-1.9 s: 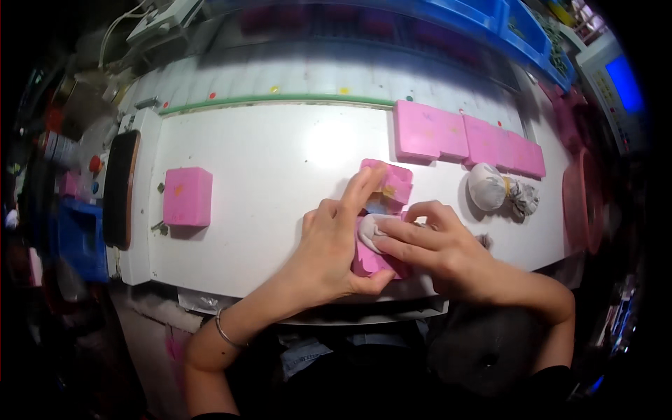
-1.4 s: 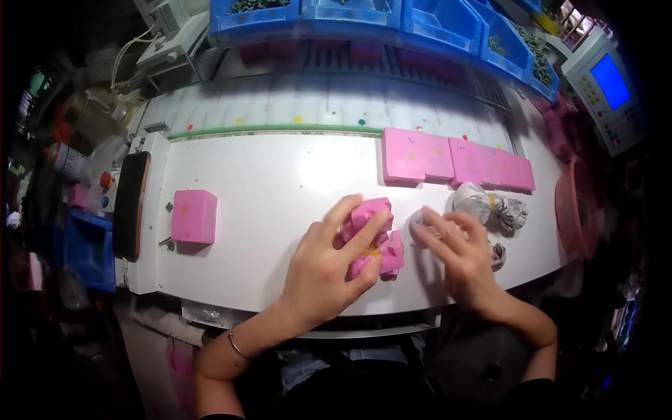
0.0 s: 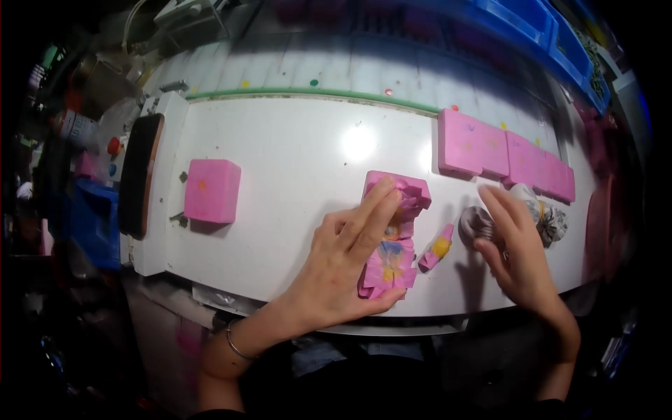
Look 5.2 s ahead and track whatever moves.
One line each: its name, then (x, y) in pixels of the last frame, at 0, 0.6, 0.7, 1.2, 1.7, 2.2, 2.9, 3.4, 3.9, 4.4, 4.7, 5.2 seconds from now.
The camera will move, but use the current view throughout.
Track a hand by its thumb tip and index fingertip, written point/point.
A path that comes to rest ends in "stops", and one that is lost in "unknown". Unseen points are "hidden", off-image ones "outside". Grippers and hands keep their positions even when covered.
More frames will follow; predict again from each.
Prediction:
pink silicone mold: (393, 235) (407, 231) (409, 230) (409, 260) (376, 263) (384, 251) (397, 266) (397, 258) (232, 52) (193, 47) (184, 46) hidden
pink silicone mold: (212, 191) (212, 191) (212, 191) (212, 191) (212, 191) (212, 191) (212, 191) (212, 191) (212, 191) (212, 191) (227, 186) (390, 252)
white cloth powder pouch: (483, 228) (504, 242) stops
pink and yellow mold core: (437, 247) (441, 241) (443, 246) (387, 279) (390, 256) (394, 258) hidden hidden hidden hidden hidden hidden
left hand: (394, 293)/(391, 190) (389, 262)/(400, 177) (384, 248)/(405, 178) (387, 277)/(405, 213) (378, 297)/(376, 211) (400, 265)/(366, 199) (388, 280)/(384, 228) (377, 267)/(378, 205) (233, 54)/(246, 61) (209, 52)/(191, 50) (253, 166)/(210, 155) (384, 284)/(396, 208)
right hand: (480, 239)/(479, 196) (435, 267)/(449, 217) (440, 266)/(446, 220) (379, 316)/(397, 198) (389, 286)/(401, 206) (381, 270)/(393, 203) (404, 275)/(398, 225) (408, 269)/(399, 216) (409, 234)/(403, 200) (400, 241)/(388, 215) (398, 241)/(387, 212) (368, 281)/(392, 245)

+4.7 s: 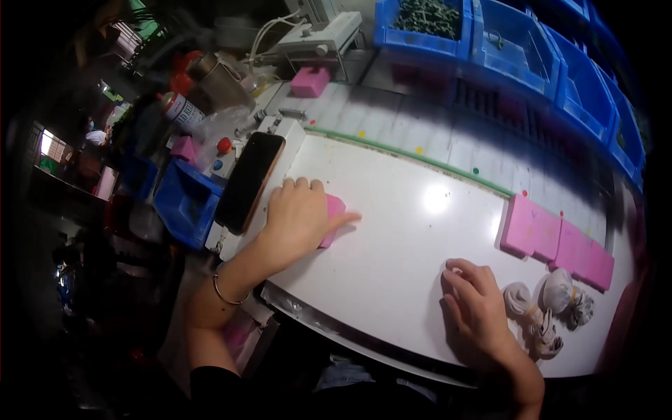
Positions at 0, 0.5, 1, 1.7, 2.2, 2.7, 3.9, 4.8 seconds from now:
pink silicone mold: (330, 218) (446, 305) (450, 305) (425, 297) (420, 298) (422, 296) (450, 288) (450, 288)
pink, yellow and blue core half: hidden hidden hidden hidden (434, 312) (443, 315) (448, 355) (446, 390)
pink and yellow core half: hidden hidden hidden hidden (440, 291) (448, 294) (476, 352) (478, 389)
green wax ring: hidden hidden hidden hidden (436, 306) (445, 310) (462, 358) (463, 393)
left hand: (351, 206)/(314, 184) (431, 329)/(460, 272) (434, 324)/(458, 269) (416, 319)/(424, 263) (406, 321)/(418, 266) (404, 316)/(417, 261) (449, 374)/(468, 340) (438, 402)/(463, 375)
right hand: (451, 298)/(450, 273) (421, 323)/(446, 301) (443, 329)/(442, 291) (448, 321)/(449, 276) (439, 327)/(443, 278) (443, 325)/(454, 282) (476, 352)/(474, 345) (463, 400)/(479, 380)

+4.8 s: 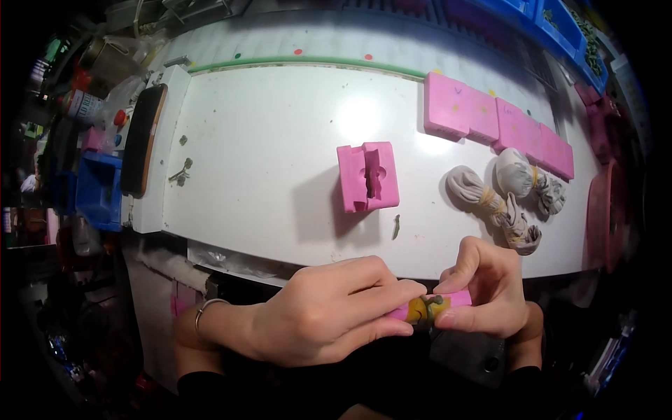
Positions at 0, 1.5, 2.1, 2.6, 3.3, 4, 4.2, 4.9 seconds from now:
pink, yellow and blue core half: (410, 312) (341, 233) (290, 217) stops
pink and yellow core half: (449, 302) (435, 215) (423, 204) (438, 202) stops
green wax ring: (428, 312) (257, 35) (257, 38) (385, 172) (421, 232) (429, 235) (431, 231) (456, 247)
left hand: (404, 330)/(423, 288) (337, 246)/(342, 223) (257, 41)/(256, 29) (361, 198)/(374, 146) (402, 263)/(400, 201) (401, 268)/(417, 217) (408, 256)/(419, 217) (431, 282)/(429, 230)
right hand: (435, 321)/(447, 290) (436, 223)/(441, 203) (429, 213)/(433, 186) (436, 227)/(449, 194) (432, 242)/(451, 223) (441, 262)/(440, 289) (436, 260)/(434, 268) (431, 256)/(420, 236)

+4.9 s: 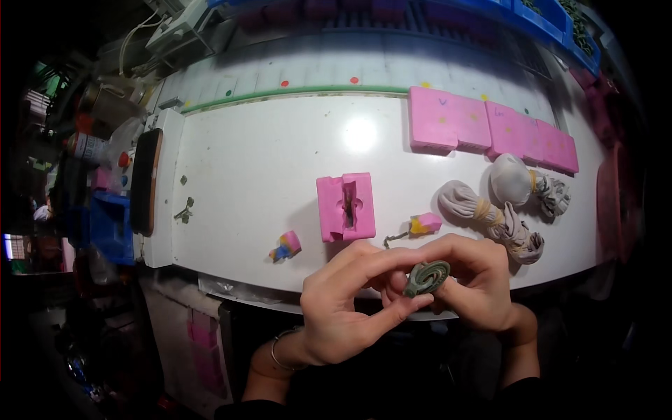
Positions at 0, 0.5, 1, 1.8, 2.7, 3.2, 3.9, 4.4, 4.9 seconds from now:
pink, yellow and blue core half: (285, 247) (285, 247) (297, 248) (375, 278) (385, 282) (394, 275) (435, 268) (457, 207) (460, 207)
pink and yellow core half: (424, 224) (424, 224) (424, 224) (406, 275) (399, 278) (415, 268) (438, 238) (467, 183) (470, 185)
green wax ring: (427, 278) (425, 229) hidden hidden hidden hidden hidden hidden hidden
left hand: (423, 303)/(415, 253) (401, 277)/(388, 236) (304, 263)/(290, 234) (366, 289)/(367, 264) (392, 292)/(393, 253) (404, 288)/(406, 247) (418, 252)/(430, 234) (417, 257)/(423, 233) (409, 272)/(421, 257)
right hand: (420, 277)/(409, 258) (447, 214)/(444, 210) outside (419, 279)/(416, 255) (421, 285)/(411, 265) (428, 269)/(415, 243) (418, 280)/(447, 210) (453, 227)/(462, 181) (457, 220)/(466, 171)

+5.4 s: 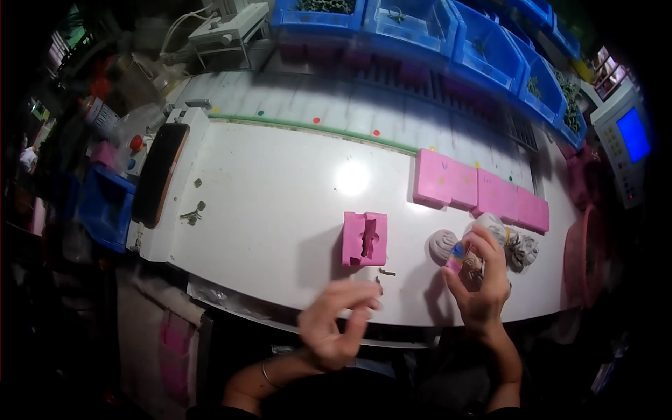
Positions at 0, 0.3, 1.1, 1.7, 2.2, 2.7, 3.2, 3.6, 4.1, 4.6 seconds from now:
pink silicone mold: (364, 238) (368, 238) (385, 244) (391, 252) (388, 252) (390, 251) (388, 255) (391, 252) (394, 248) (372, 250)
white cloth powder pouch: (462, 256) (462, 256) (462, 256) (462, 256) (456, 253) (391, 244) (400, 244) (395, 268) (452, 267) (481, 281)
pink, yellow and blue core half: (456, 259) (445, 252) (431, 260) (418, 267) stops
pink and yellow core half: (465, 240) (453, 235) (438, 243) (422, 250) stops
left hand: (364, 302)/(370, 283) (361, 254)/(343, 213) (382, 232)/(382, 204) (391, 282)/(394, 228) (385, 296)/(386, 201) (389, 292)/(383, 195) (383, 297)/(385, 204) (386, 295)/(389, 205) (401, 266)/(408, 227) (374, 236)/(377, 193)
right hand: (447, 268)/(467, 234) (433, 261)/(443, 234) (416, 275)/(430, 242) (405, 209)/(402, 206) (466, 275)/(460, 241) (410, 267)/(395, 242) (421, 273)/(400, 249) (421, 288)/(396, 260) (447, 284)/(447, 250) (384, 269)/(382, 233)

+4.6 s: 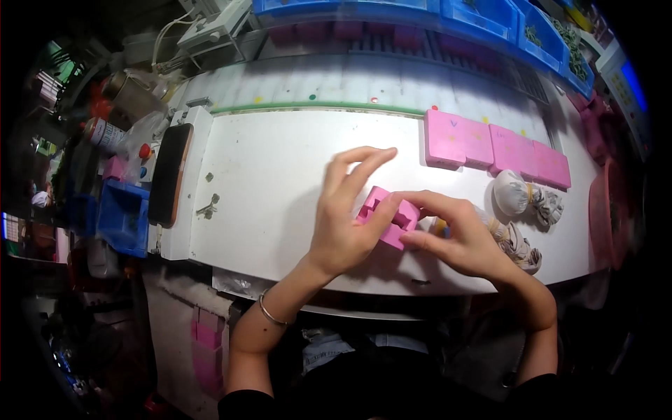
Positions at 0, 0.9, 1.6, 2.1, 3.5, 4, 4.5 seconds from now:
pink silicone mold: (388, 217) (387, 218) (385, 216) (399, 230) (376, 223) (380, 227) (384, 231)
white cloth powder pouch: (506, 239) (472, 213) (476, 211) (495, 221) stops
left hand: (389, 202)/(385, 157) (392, 267)/(384, 173) (383, 261)/(381, 178) (394, 234)/(405, 189) (399, 234)/(361, 183) (377, 255)/(369, 204) (370, 245)/(371, 196)
right hand: (404, 236)/(397, 199) (490, 239)/(477, 206) (484, 232)/(473, 204) (448, 247)/(453, 196) (393, 234)/(385, 178) (402, 253)/(389, 205) (393, 247)/(385, 191)

